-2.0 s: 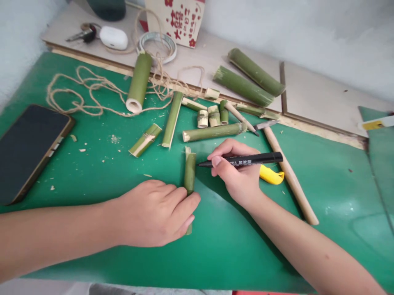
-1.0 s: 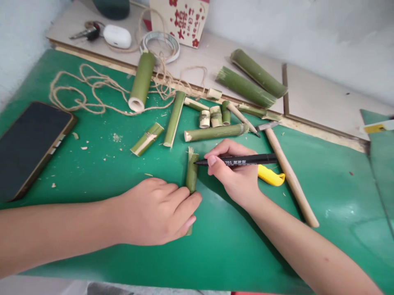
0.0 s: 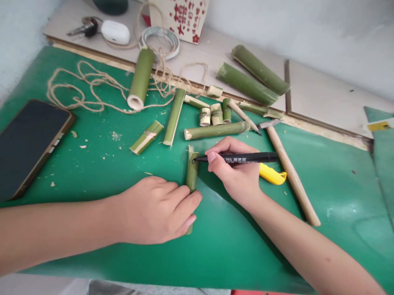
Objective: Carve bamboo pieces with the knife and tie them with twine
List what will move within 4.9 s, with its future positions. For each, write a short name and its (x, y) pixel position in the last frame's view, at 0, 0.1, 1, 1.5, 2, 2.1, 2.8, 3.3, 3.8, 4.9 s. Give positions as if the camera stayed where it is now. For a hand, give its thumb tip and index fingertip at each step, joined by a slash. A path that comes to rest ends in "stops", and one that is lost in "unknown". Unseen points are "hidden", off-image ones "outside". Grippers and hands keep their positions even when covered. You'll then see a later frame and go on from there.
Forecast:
right hand: (207, 152)/(211, 160) (208, 152)/(211, 160) (209, 153)/(212, 162) (208, 153)/(211, 162) (207, 154)/(210, 163) (210, 152)/(213, 162) (206, 158)/(209, 167) (205, 159)/(207, 168) (204, 158)/(205, 167) (210, 156)/(213, 164)

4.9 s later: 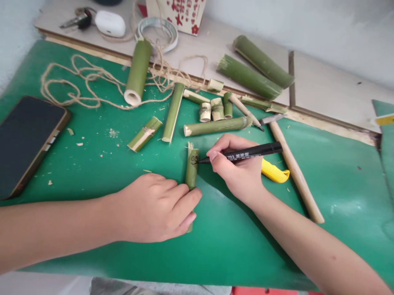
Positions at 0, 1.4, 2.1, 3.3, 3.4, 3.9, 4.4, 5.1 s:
black marker pen: (241, 154) (263, 156) (239, 200) (151, 125) (157, 130) (163, 137) (171, 141) (197, 161)
green bamboo tube with frayed end: (191, 182) (191, 193) stops
left hand: (192, 209)/(195, 193) (197, 211)/(202, 191) (238, 224)/(240, 181) (150, 97)/(140, 110) (160, 103)/(144, 114) (160, 117)/(146, 122) (164, 120)/(152, 124) (198, 141)/(186, 139)
right hand: (210, 153)/(214, 160) (239, 140)/(239, 131) (210, 174)/(210, 178) (251, 156)/(242, 134) (250, 155)/(242, 138) (250, 159)/(256, 149) (235, 168)/(241, 152) (238, 175)/(239, 157)

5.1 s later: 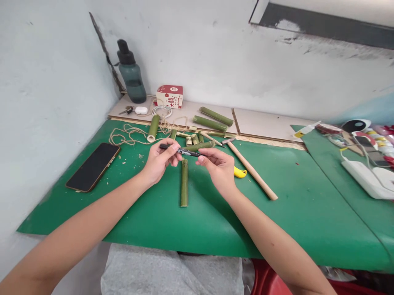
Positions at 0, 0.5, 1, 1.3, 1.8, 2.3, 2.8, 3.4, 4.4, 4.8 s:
black marker pen: (180, 151) (182, 153) (259, 142) (250, 147) stops
green bamboo tube with frayed end: (184, 183) (184, 183) (184, 183) (184, 183) (181, 183) (183, 166) (185, 162) (187, 167) (185, 155) (190, 150)
yellow utility knife: (238, 172) (238, 172) (238, 172) (238, 172) (238, 172) (224, 156) (230, 144) (230, 141) (204, 153) (203, 157)
left hand: (180, 144)/(177, 148) (184, 147)/(183, 151) (187, 157)/(179, 163) (186, 155)/(171, 169) (191, 177)/(176, 177) (184, 168)/(181, 164) (184, 165)/(189, 155) (180, 172)/(184, 172) (191, 147)/(193, 145) (200, 123)/(198, 140)
right hand: (197, 157)/(200, 153) (197, 157)/(198, 156) (270, 145)/(268, 143) (258, 155)/(257, 152) (225, 154)/(226, 155) (219, 167)/(220, 162) (222, 151)/(219, 149) (216, 150)/(213, 149) (211, 159)/(205, 161) (206, 164)/(200, 164)

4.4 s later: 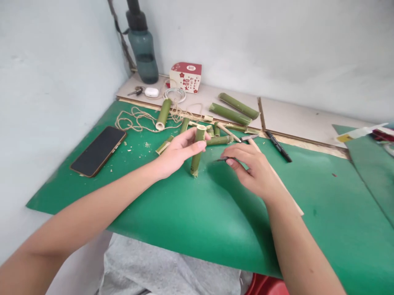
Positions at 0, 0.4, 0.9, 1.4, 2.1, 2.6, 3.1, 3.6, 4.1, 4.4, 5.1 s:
green bamboo tube with frayed end: (198, 152) (205, 147) (193, 157) (189, 152) hidden hidden (207, 145) (201, 149) hidden hidden hidden
yellow utility knife: (229, 159) (234, 165) (193, 147) (178, 146) hidden hidden (217, 147) (240, 147) (237, 143) (251, 146) (233, 139)
left hand: (206, 143)/(208, 140) (224, 112)/(216, 135) (224, 121)/(220, 136) (226, 127)/(226, 140) (225, 126)/(215, 140) (231, 126)/(214, 140) (230, 129)/(222, 144) (221, 137)/(221, 139) (217, 135)/(219, 137) (217, 131)/(216, 133) (215, 125)/(218, 125)
right hand: (227, 159)/(220, 161) (220, 163)/(213, 163) (210, 161)/(206, 159) (207, 163)/(201, 161) (207, 164)/(204, 162) (204, 161)/(202, 164) (204, 162)/(204, 162) (201, 162)/(202, 166) (204, 160)/(204, 166) stops

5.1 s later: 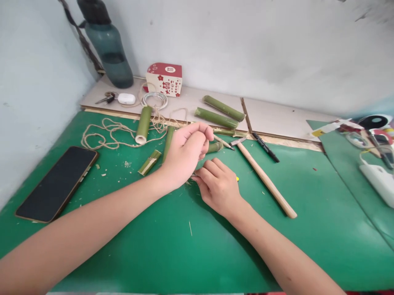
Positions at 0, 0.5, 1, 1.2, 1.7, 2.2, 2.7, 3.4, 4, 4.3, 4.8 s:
green bamboo tube with frayed end: hidden (189, 158) (192, 160) (193, 159) (190, 160) hidden hidden hidden (192, 167) (186, 172) (186, 167)
yellow utility knife: (237, 178) (239, 177) (239, 177) (240, 177) (239, 177) (239, 177) (237, 177) (236, 172) (236, 166) (230, 164) (231, 161)
left hand: (206, 140)/(209, 141) (209, 130)/(217, 129) (217, 136)/(227, 135) (220, 128)/(231, 138) (209, 124)/(218, 131) (212, 132)/(220, 138) (215, 145)/(220, 144) (218, 150)/(219, 148) (217, 141)/(208, 136) (216, 150)/(211, 142) (212, 145)/(207, 136)
right hand: (195, 174)/(198, 180) (197, 174)/(198, 178) (196, 175)/(198, 178) (196, 176)/(198, 178) (196, 175)/(198, 177) (195, 176)/(199, 179) (193, 176)/(196, 178) (197, 173)/(197, 176) (195, 171)/(199, 173) (193, 169)/(194, 170) (193, 169)/(194, 171)

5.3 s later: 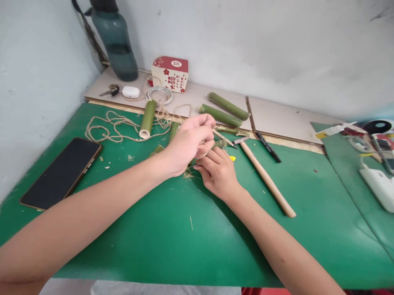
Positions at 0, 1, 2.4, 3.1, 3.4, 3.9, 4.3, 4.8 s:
green bamboo tube with frayed end: hidden hidden hidden (202, 156) (199, 164) (211, 143) (198, 164) (206, 143)
yellow utility knife: (232, 158) (235, 159) (232, 165) (240, 164) (238, 163) (235, 162) (235, 161) (233, 159)
left hand: (215, 140)/(205, 131) (223, 148)/(214, 138) (218, 144)/(208, 137) (226, 136)/(224, 145) (225, 142)/(221, 155) (228, 144)/(224, 155) (227, 138)/(214, 148) (226, 147)/(216, 157)
right hand: (196, 163)/(196, 166) (196, 166)/(194, 165) (198, 166)/(196, 169) (201, 167)/(203, 170) (200, 168)/(200, 167) (199, 167)/(199, 170) (198, 167)/(201, 171) (196, 167)/(195, 166)

